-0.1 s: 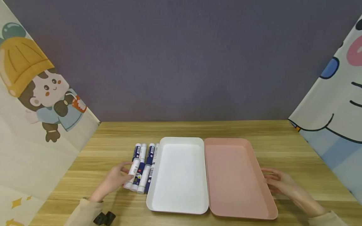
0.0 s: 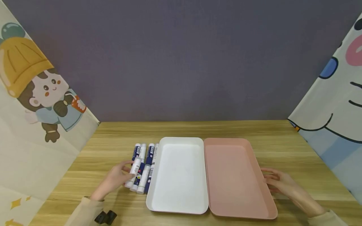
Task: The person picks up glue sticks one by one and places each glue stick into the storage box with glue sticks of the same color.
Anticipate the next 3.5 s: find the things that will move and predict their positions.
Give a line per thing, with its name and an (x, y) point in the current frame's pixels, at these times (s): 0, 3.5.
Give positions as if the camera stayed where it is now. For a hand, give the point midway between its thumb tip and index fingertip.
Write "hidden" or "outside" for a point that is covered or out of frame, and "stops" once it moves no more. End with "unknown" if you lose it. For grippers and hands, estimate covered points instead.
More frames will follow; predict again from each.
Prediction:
white glue stick: (134, 172) (220, 156)
left hand: (134, 170) (225, 152)

